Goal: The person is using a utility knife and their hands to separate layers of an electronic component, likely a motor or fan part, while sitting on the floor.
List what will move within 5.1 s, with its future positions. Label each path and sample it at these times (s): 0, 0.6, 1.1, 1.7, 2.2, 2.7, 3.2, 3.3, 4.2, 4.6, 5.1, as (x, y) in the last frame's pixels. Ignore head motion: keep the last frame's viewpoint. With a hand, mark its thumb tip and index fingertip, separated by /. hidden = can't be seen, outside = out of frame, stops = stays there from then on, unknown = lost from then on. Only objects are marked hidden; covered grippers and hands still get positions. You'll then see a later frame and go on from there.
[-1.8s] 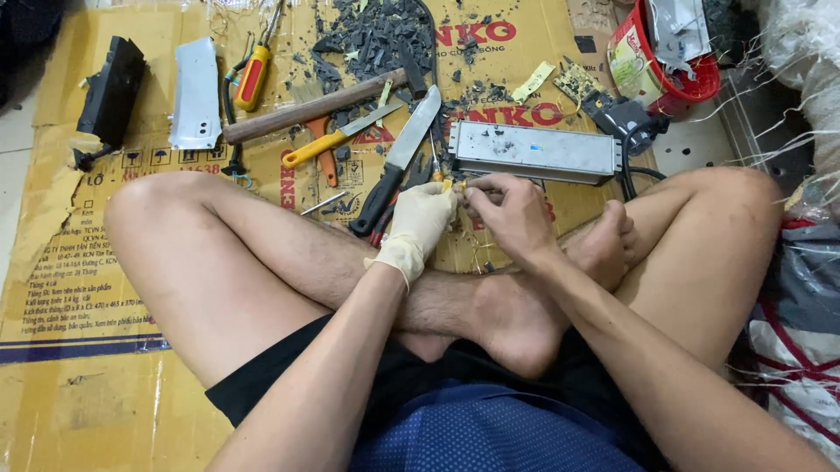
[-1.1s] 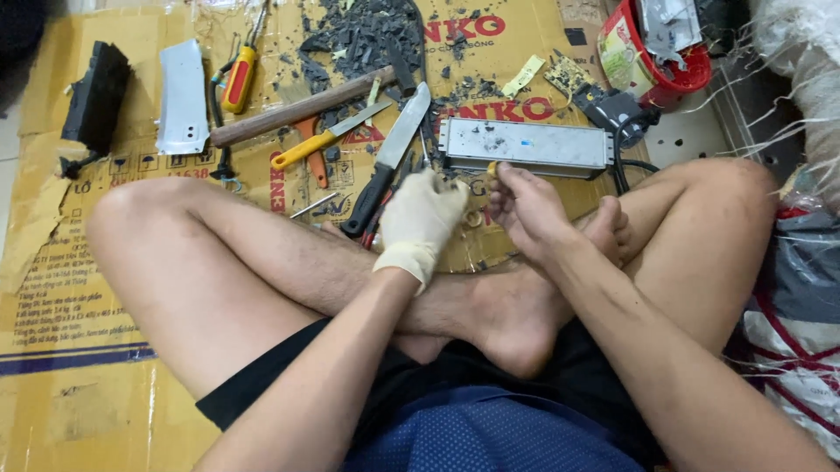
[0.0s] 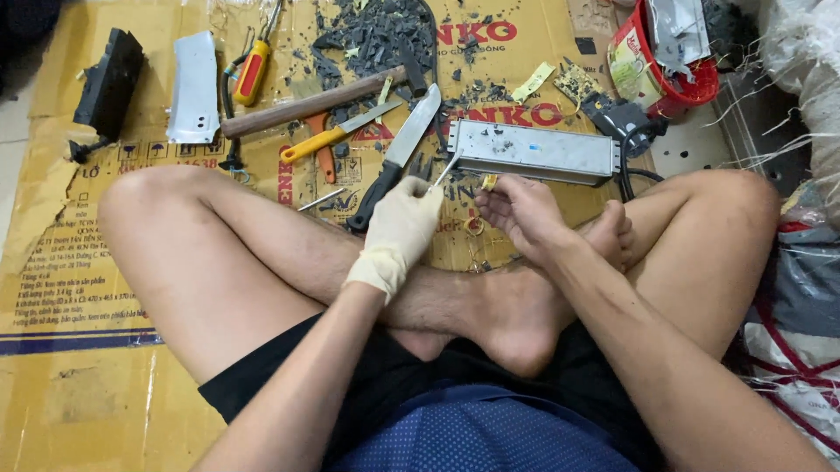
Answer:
small amber-handled screwdriver: (442, 176) (446, 175) (468, 199) (463, 203) (465, 204) (473, 202) (471, 198) (471, 199) (478, 196) (473, 195) (470, 192)
small yellow-taped copper coil: (488, 182) (452, 192) (480, 190) (474, 189) (479, 189) (489, 183) stops
left hand: (435, 192)/(436, 196) (440, 206)/(443, 201) (457, 213)/(464, 201) (461, 212)/(463, 201) (463, 215)/(467, 204) (465, 205)/(473, 201) (469, 210)/(470, 206) (466, 204)/(470, 202) (478, 204)/(474, 205) (471, 207)/(473, 208) (451, 200)/(469, 193)
right hand: (493, 185)/(490, 183) (457, 207)/(449, 195) (488, 186)/(488, 184) (482, 190)/(483, 183) (486, 183)/(483, 187) (499, 176)/(481, 178) (501, 176)/(483, 178) (502, 176)/(483, 177) (500, 159)/(485, 168) stops

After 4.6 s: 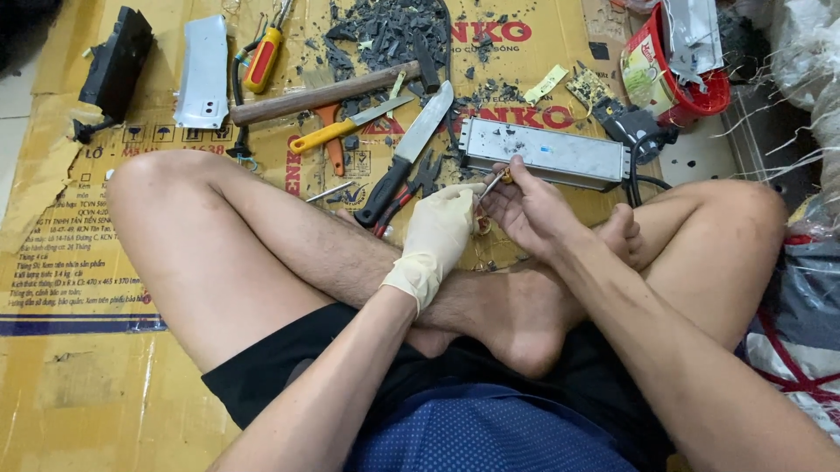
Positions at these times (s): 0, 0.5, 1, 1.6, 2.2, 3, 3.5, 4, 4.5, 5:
small amber-handled screwdriver: (484, 193) (482, 189) (474, 193) (471, 202) hidden hidden hidden (438, 188) (467, 199) (470, 203)
small yellow-taped copper coil: (505, 176) (500, 177) (494, 180) (494, 178) (497, 189) (470, 210) (477, 209) (448, 181) (485, 188) hidden
red-handled cutting pliers: (417, 186) (417, 186) (417, 186) (417, 186) (429, 196) (424, 203) (416, 189) stops
left hand: (481, 204)/(483, 206) (463, 196)/(480, 191) (463, 190)/(472, 183) (465, 197)/(472, 192) (419, 166)/(436, 163) (435, 168)/(437, 176) (380, 158)/(391, 156) (439, 203)/(439, 207) (459, 218)/(456, 228) (472, 242)/(461, 239)
right hand: (520, 157)/(500, 166) (514, 160)/(495, 167) (505, 169)/(494, 167) (505, 170)/(501, 169) (505, 175)/(496, 177) (469, 194)/(460, 200) (473, 194)/(469, 197) (454, 187)/(450, 191) (482, 190)/(482, 185) (520, 173)/(520, 176)

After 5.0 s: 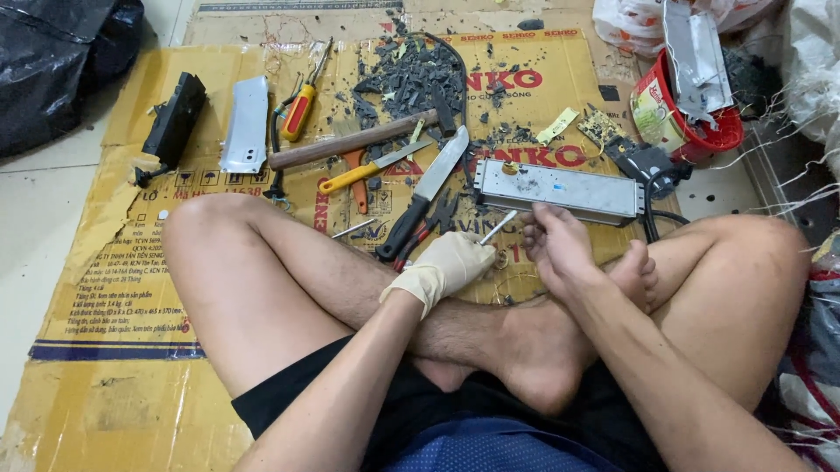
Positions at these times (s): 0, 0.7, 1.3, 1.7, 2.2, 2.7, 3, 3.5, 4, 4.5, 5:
small amber-handled screwdriver: (492, 232) (447, 200) (452, 199) (450, 201) (450, 205) (454, 205) (457, 226) (463, 262) stops
small yellow-taped copper coil: (501, 258) (501, 258) (501, 258) (501, 258) (501, 232) (500, 204) (486, 208) (471, 209) (474, 214) stops
left hand: (495, 271)/(484, 267) (460, 214)/(462, 214) (457, 211)/(467, 211) (465, 219)/(464, 217) (453, 218)/(455, 216) (460, 215)/(452, 208) (487, 227)/(478, 215) (470, 219)/(468, 213) (467, 215)/(467, 216) (461, 226)/(461, 209) (465, 222)/(461, 220)
right hand: (540, 204)/(540, 206) (526, 216)/(518, 215) (699, 77)/(677, 79) (553, 177)/(552, 177) (492, 248)/(496, 241) (506, 192)/(502, 196) (495, 197)/(492, 194) (493, 203)/(489, 202) (486, 213)/(485, 211) (484, 205)/(478, 218) (481, 222)/(481, 225)

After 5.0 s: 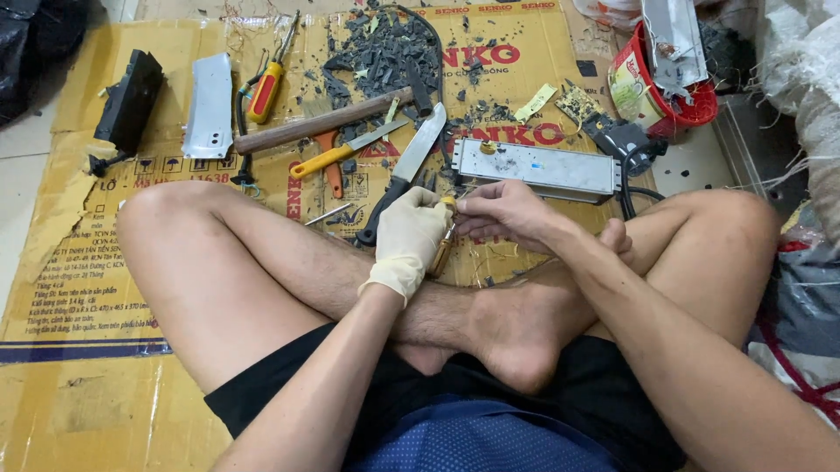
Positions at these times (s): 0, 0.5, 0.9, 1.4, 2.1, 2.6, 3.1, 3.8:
small amber-handled screwdriver: (442, 249) (442, 249) (442, 249) (460, 215) (480, 161) (488, 150) (501, 156) hidden
small yellow-taped copper coil: (449, 203) (454, 203) (447, 195) (501, 168) (515, 160) stops
left hand: (444, 208)/(441, 207) (452, 215)/(449, 210) (444, 207)/(440, 199) (462, 240)/(453, 231) (471, 183)/(471, 176) (474, 157)/(476, 159) (488, 161)/(479, 164) (485, 166)/(474, 165)
right hand: (461, 208)/(461, 212) (463, 206)/(458, 213) (464, 192)/(458, 196) (502, 168)/(507, 170) (509, 168)/(516, 153) (509, 173)/(509, 157) (505, 175)/(507, 160) (504, 164)/(507, 159)

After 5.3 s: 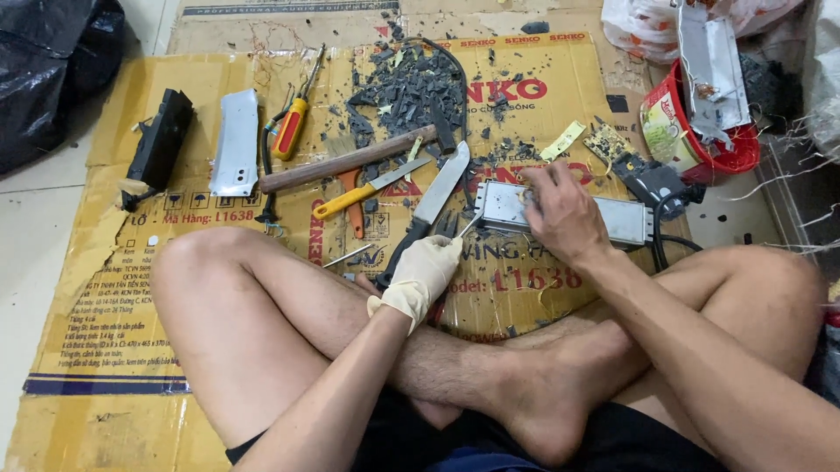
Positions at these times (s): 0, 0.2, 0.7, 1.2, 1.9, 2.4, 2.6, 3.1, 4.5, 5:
small amber-handled screwdriver: (465, 231) (467, 227) (543, 190) (574, 184) (564, 187) (559, 188) (585, 175) (569, 194) (476, 303) (476, 303)
small yellow-taped copper coil: (530, 195) (529, 196) (525, 199) (526, 202) (527, 201) (527, 201) (528, 202) (528, 203) (480, 272) (467, 251)
left hand: (462, 240)/(456, 249) (460, 238)/(455, 244) (496, 203)/(497, 202) (519, 213)/(489, 204) (532, 188)/(517, 200) (495, 222)/(489, 221) (505, 201)/(497, 208) (497, 209)/(487, 213) (479, 269)/(480, 258) (466, 252)/(475, 244)
right hand: (530, 193)/(524, 176) (521, 201)/(531, 180) (519, 208)/(524, 190) (520, 209)/(524, 193) (525, 213)/(531, 198) (518, 203)/(527, 191) (520, 207)/(529, 191) (521, 206)/(527, 191) (481, 270)/(496, 279) (508, 258)/(512, 284)

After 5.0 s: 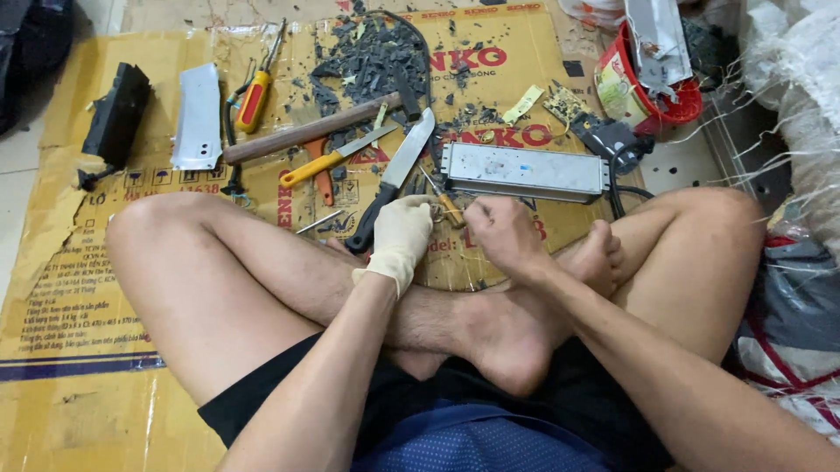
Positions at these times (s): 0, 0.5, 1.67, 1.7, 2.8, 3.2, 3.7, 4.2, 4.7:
small yellow-taped copper coil: (434, 210) (435, 209) (424, 210) (424, 210) (447, 245) (436, 201) (445, 216) (438, 209) (446, 220)
left hand: (433, 211)/(442, 204) (438, 217)/(443, 212) (419, 205)/(415, 201) (419, 205)/(416, 201) (444, 250)/(436, 243) (422, 216)/(415, 222) (452, 213)/(445, 191) (439, 214)/(440, 206) (433, 220)/(447, 218)
right hand: (473, 209)/(478, 235) (529, 165)/(527, 174) (427, 223)/(431, 216) (426, 221)/(430, 217) (482, 162)/(497, 178) (576, 137)/(576, 157) (536, 147)/(560, 172) (540, 142)/(551, 161) (451, 192)/(457, 197)

